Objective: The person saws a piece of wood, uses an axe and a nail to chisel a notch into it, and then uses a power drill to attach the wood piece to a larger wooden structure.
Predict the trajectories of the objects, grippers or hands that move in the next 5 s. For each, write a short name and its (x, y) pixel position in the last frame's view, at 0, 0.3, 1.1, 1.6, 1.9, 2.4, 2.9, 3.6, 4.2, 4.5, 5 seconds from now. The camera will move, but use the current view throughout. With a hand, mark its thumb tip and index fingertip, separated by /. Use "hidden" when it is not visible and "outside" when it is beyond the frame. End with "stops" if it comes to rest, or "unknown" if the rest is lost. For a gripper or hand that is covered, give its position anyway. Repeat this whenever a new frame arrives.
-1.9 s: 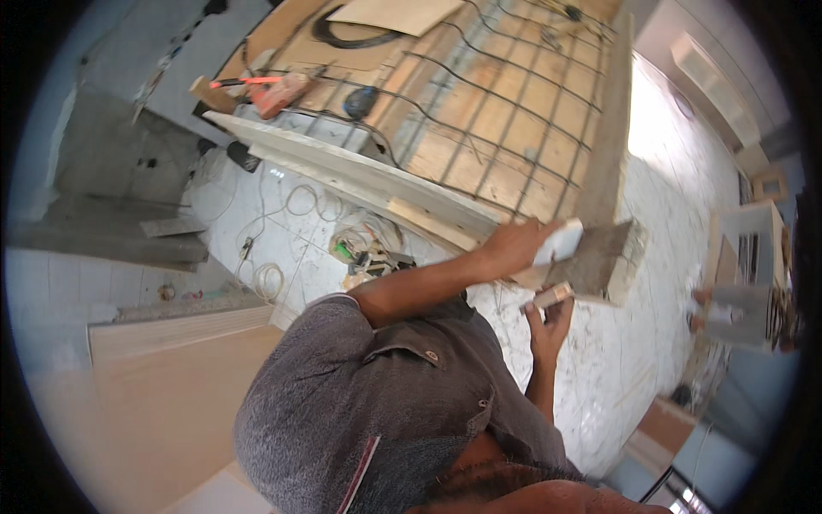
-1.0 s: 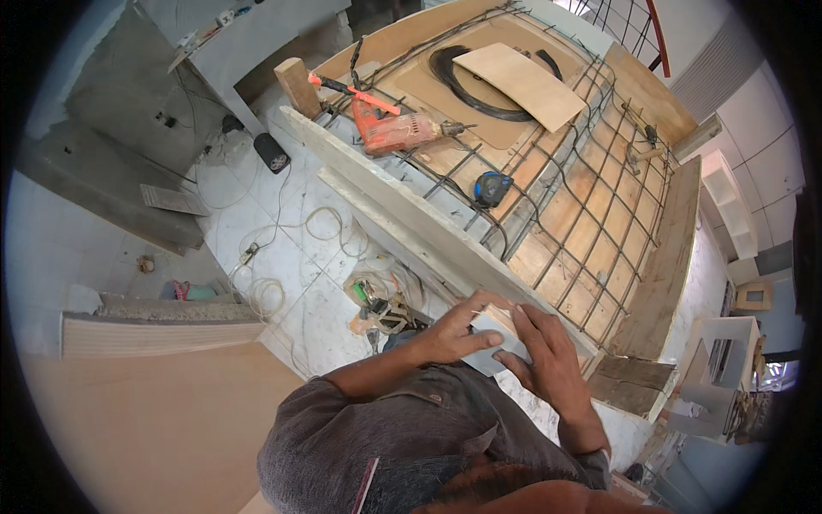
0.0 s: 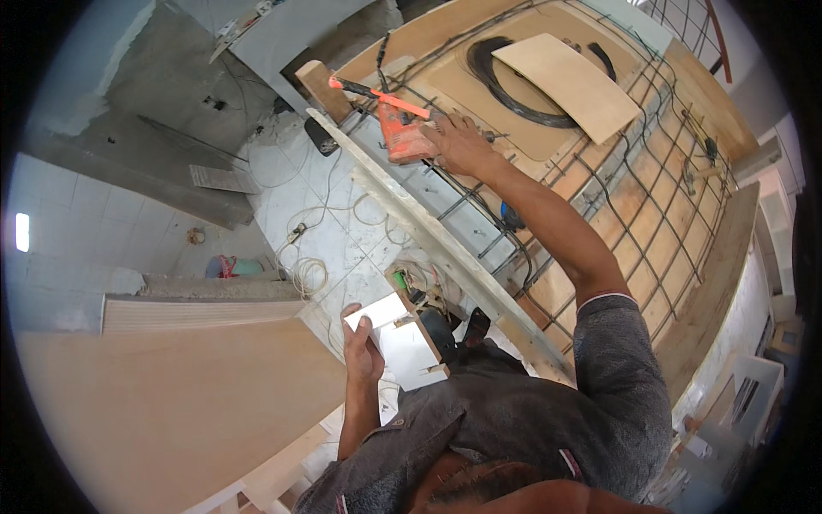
white notched wood board: (411, 356) (416, 364) (356, 406) (301, 303) (275, 285) (257, 299) (237, 257) (304, 224) (364, 248) stops
small white-faced wood strip: (376, 314) (381, 327) (319, 397) (277, 282) (260, 261) (241, 279) (234, 230) (314, 205) (372, 234) stops
orange power drill: (421, 139) (417, 139) (421, 67) (352, 22) (278, 46) (278, 120) (338, 202) (360, 260) (407, 262) stops
left hand: (365, 320)/(360, 308) (370, 332)/(370, 324) (315, 408)/(322, 394) (272, 285)/(283, 279) (252, 265)/(258, 267) (234, 279)/(238, 288) (228, 230)/(239, 234) (312, 205)/(313, 207) (373, 238)/(371, 236) (344, 236)/(342, 227) (255, 257)/(259, 261)
right hand: (439, 160)/(426, 128) (435, 166)/(421, 124) (430, 66)/(423, 69) (352, 18)/(371, 22) (275, 49)/(302, 40) (275, 125)/(292, 119) (337, 219)/(353, 207) (360, 284)/(373, 270) (425, 276)/(422, 264) (423, 278)/(423, 262) (312, 284)/(320, 291)

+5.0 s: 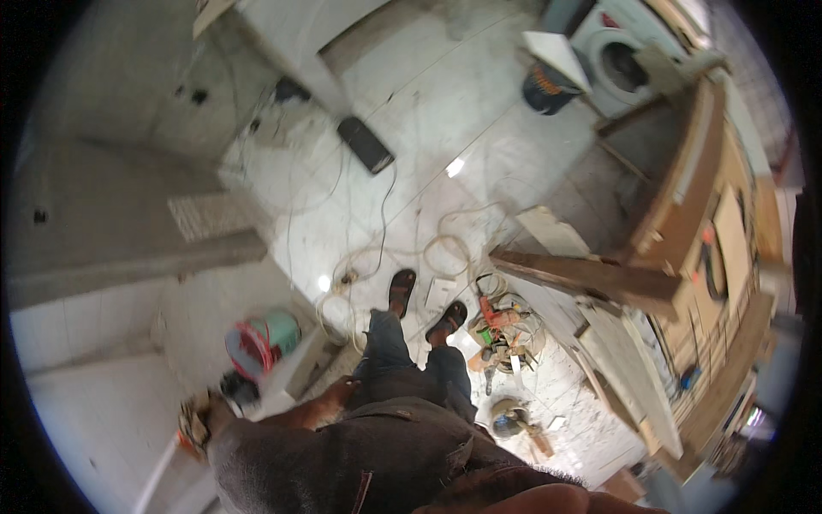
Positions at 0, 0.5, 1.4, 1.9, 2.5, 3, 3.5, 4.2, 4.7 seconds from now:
left hand: (359, 385)/(358, 381) (354, 345)/(354, 346) (335, 360)/(336, 355) (320, 386)/(322, 379) (304, 407)/(309, 403) (326, 399)/(333, 386) (367, 360)/(370, 357) (397, 338)/(406, 339) (410, 355)/(417, 356)
right hand: (476, 418)/(474, 414) (475, 426)/(468, 418) (429, 442)/(425, 436) (435, 449)/(432, 445) (442, 459)/(440, 456) (457, 410)/(462, 407) (448, 390)/(448, 395) (427, 366)/(428, 359) (428, 361)/(426, 358)

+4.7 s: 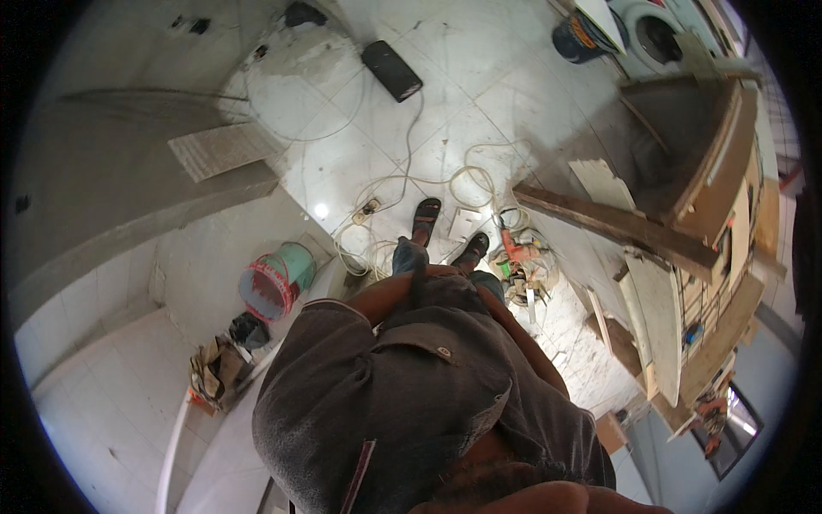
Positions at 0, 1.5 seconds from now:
right hand: (472, 291)/(468, 287) (487, 313)/(490, 305)

